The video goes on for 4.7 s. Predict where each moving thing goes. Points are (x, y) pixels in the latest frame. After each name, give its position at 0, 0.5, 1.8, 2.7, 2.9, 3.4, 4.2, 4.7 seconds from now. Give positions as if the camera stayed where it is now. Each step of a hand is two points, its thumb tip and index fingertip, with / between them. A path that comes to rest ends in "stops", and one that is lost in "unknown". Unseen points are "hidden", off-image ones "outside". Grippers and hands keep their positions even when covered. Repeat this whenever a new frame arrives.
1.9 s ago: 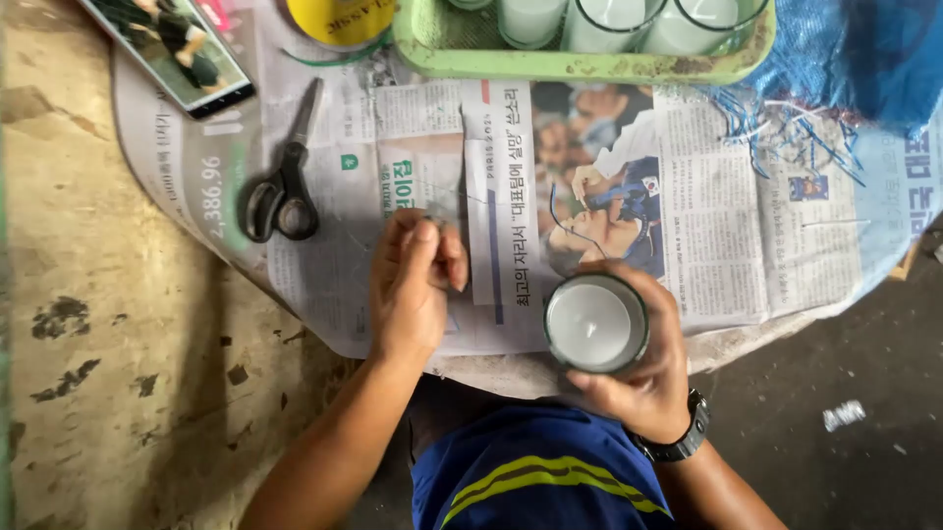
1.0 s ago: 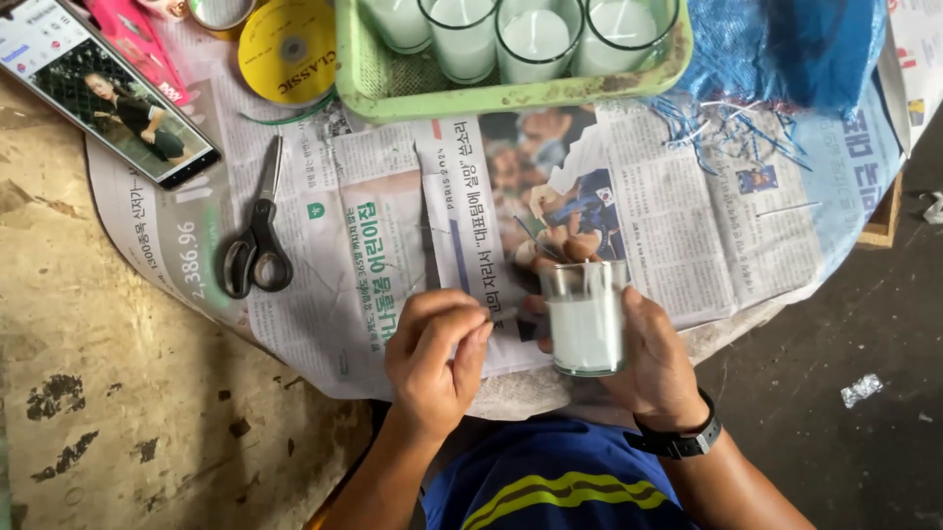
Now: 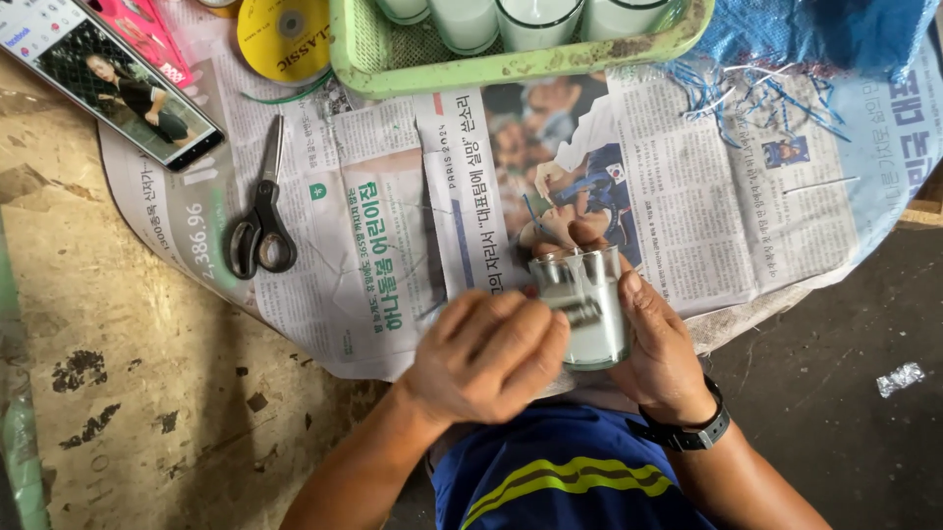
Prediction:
small razor blade: (578, 314) (582, 312) (591, 302) (582, 325) (576, 315) (568, 285) (573, 304) (575, 299)
left hand: (569, 332)/(560, 313) (573, 335)/(562, 315) (561, 304)/(568, 303) (560, 334)/(563, 329) (557, 325)/(558, 317) (553, 302)/(543, 282) (541, 306)/(553, 308) (544, 302)/(554, 298)

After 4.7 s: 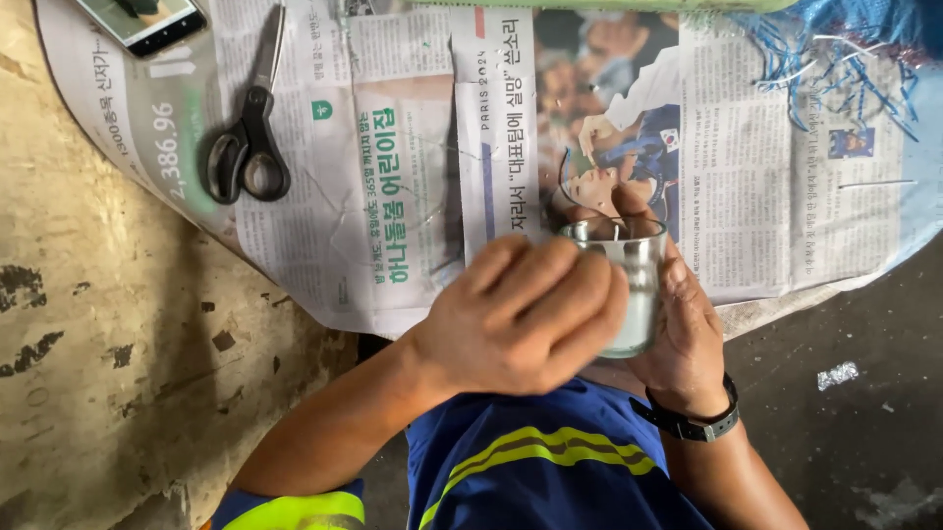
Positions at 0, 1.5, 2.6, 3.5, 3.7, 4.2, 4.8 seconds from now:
white candle in clear glass: (626, 287) (653, 274) (651, 266) (665, 264) (665, 262) (664, 262) (655, 261)
small razor blade: (638, 277) (614, 287) (650, 249) (630, 296) (644, 309) (621, 285) (614, 272)
left hand: (603, 276)/(608, 272) (591, 290)/(581, 285) (627, 258)/(627, 243) (605, 299)/(602, 296) (619, 302)/(609, 309) (602, 291)/(588, 300) (587, 273)/(585, 275)
right hand: (672, 266)/(622, 189) (681, 295)/(667, 192) (670, 286)/(655, 189) (622, 316)/(710, 203) (629, 322)/(709, 202) (621, 308)/(702, 204) (613, 310)/(695, 205)

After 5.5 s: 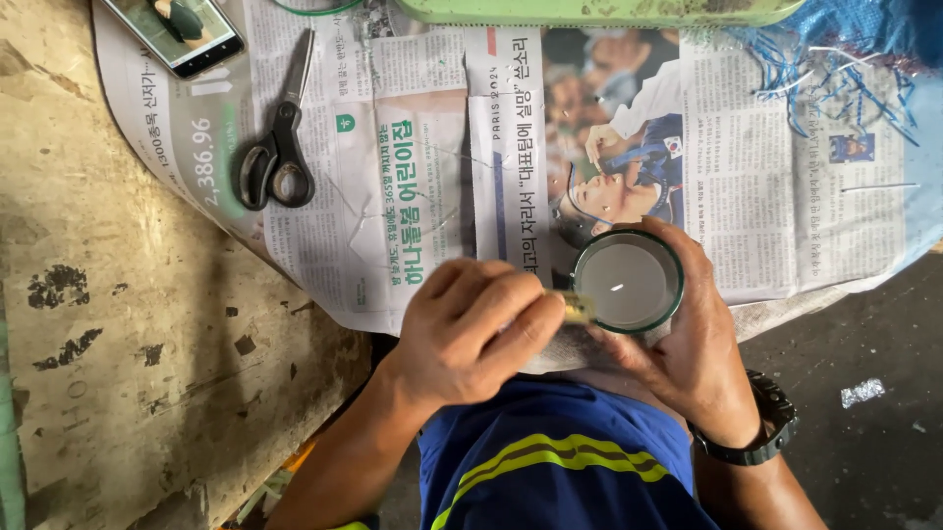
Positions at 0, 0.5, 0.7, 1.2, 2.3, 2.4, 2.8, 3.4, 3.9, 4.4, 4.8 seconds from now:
white candle in clear glass: (626, 283) (619, 289) (619, 290) (617, 294) (608, 297) (611, 296) (608, 277) (600, 281) (611, 276) (629, 276) (607, 286)
small razor blade: (576, 308) (565, 311) (572, 326) (576, 327) (574, 340) (563, 310) (549, 304) (572, 296) (568, 276) (588, 288) (578, 310)
left hand: (560, 312)/(550, 301) (528, 299)/(535, 306) (544, 318)/(543, 317) (545, 312)/(542, 323) (540, 323)/(539, 336) (537, 303)/(530, 314) (504, 289)/(524, 305) (546, 296)/(551, 293) (550, 288)/(548, 278) (567, 303)/(572, 290) (541, 306)/(550, 323)
right hand: (596, 330)/(650, 226) (591, 337)/(639, 231) (597, 344)/(641, 232) (595, 346)/(636, 235) (581, 346)/(626, 238) (580, 344)/(631, 239) (592, 295)/(622, 221) (589, 298)/(606, 237) (602, 296)/(619, 231) (612, 308)/(647, 228) (588, 305)/(609, 247)

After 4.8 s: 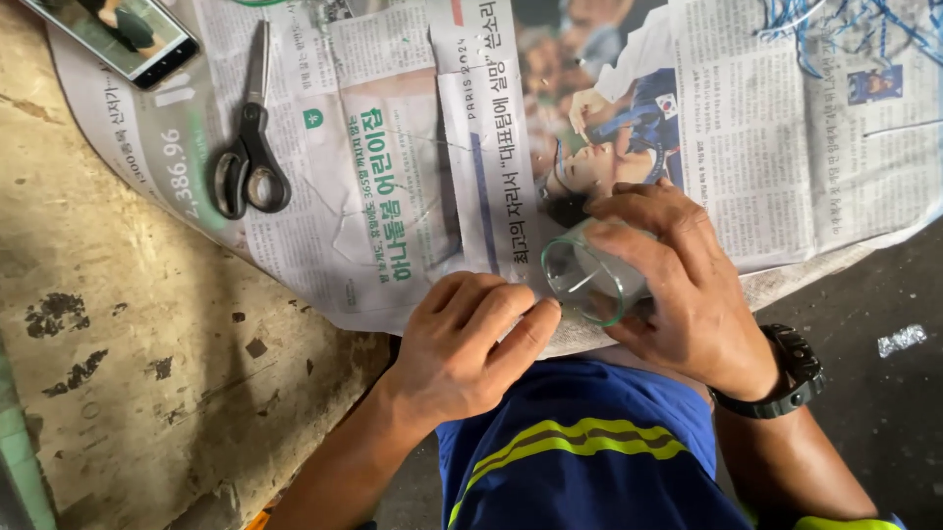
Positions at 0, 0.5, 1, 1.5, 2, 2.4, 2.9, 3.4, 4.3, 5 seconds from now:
white candle in clear glass: (600, 271) (594, 281) (595, 279) (597, 287) (621, 276) (613, 283) (619, 281) (615, 283) (623, 278) (623, 276)
small razor blade: (567, 300) (564, 296) (567, 298) (566, 306) (595, 307) (612, 317) (611, 316) (603, 313) (585, 299) (585, 296)
left hand: (528, 300)/(539, 317) (537, 295)/(540, 295) (543, 299)/(545, 299) (530, 299)/(544, 303) (566, 311)/(574, 305) (578, 323)/(593, 323) (584, 325)/(586, 324) (591, 314)/(582, 321) (578, 307)/(568, 316) (575, 305)/(569, 310)
right hand: (582, 291)/(598, 230) (616, 280)/(570, 246) (621, 277)/(576, 246) (597, 289)/(573, 238) (603, 310)/(625, 230) (586, 320)/(609, 240) (595, 301)/(611, 240) (597, 290)/(608, 244) (645, 326)/(606, 241) (647, 323)/(606, 241)

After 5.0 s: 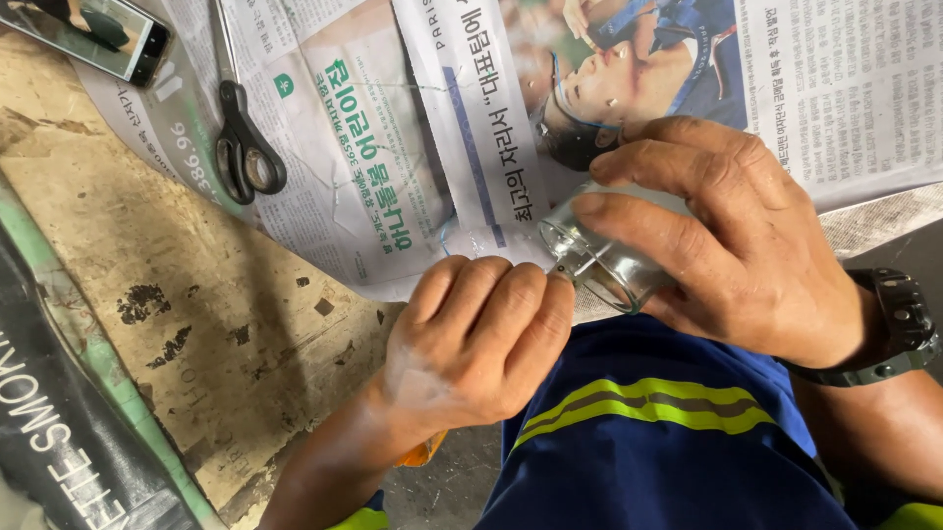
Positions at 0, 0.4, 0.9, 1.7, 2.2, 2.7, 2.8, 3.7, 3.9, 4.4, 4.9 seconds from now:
small razor blade: (566, 272) (568, 275) (569, 278) (569, 273) (569, 276) (590, 278) (588, 280) (586, 279) (598, 284) (564, 258) (595, 284)
left hand: (547, 287)/(551, 288) (554, 295)/(554, 292) (547, 292)/(550, 294) (545, 286)/(547, 295) (559, 295)/(553, 293) (561, 286)/(561, 291) (556, 281)/(561, 288) (559, 280)/(558, 287) (574, 293)/(568, 296) (536, 263)/(546, 273) (565, 290)/(569, 294)
right hand: (639, 310)/(591, 197) (648, 312)/(593, 198) (642, 301)/(589, 199) (638, 300)/(586, 203) (642, 303)/(586, 202) (625, 295)/(600, 194) (630, 287)/(598, 196) (619, 302)/(600, 194) (604, 290)/(606, 190) (643, 315)/(600, 193) (619, 300)/(605, 187)

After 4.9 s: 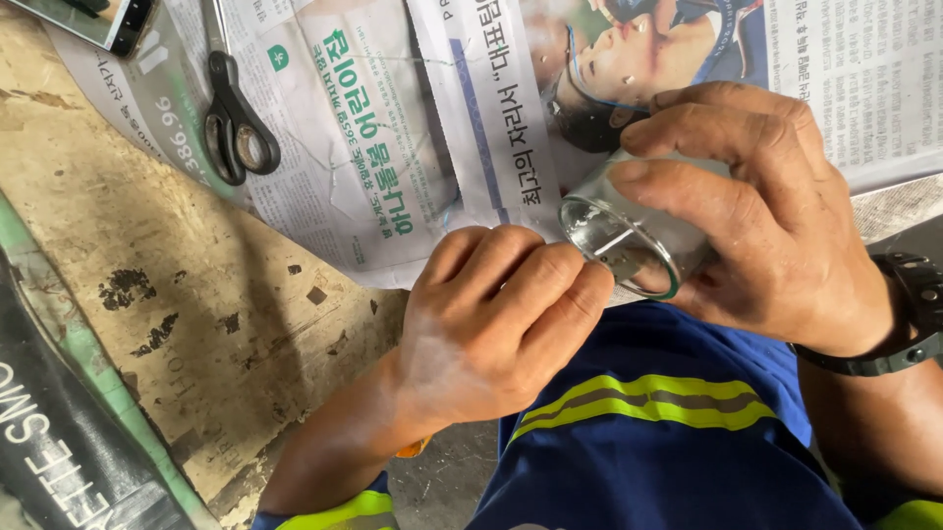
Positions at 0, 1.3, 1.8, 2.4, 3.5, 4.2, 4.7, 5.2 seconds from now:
white candle in clear glass: (638, 228) (639, 229) (643, 230) (644, 230) (638, 231) (643, 229) (647, 228) (722, 174)
small razor blade: (614, 266) (622, 269) (592, 244) (640, 275) hidden hidden hidden hidden
left hand: (585, 272)/(585, 278) (599, 265)/(592, 276) (571, 243)/(576, 259) (617, 268)/(606, 289) (538, 248)/(559, 257) (539, 260)/(560, 266) (580, 261)/(568, 303) (319, 206)/(335, 186)
right hand: (638, 285)/(626, 166) (644, 288)/(635, 167) (636, 281)/(645, 174) (647, 296)/(642, 175) (626, 272)/(647, 179) (633, 280)/(657, 175) (629, 280)/(661, 169) (659, 266)/(753, 68)

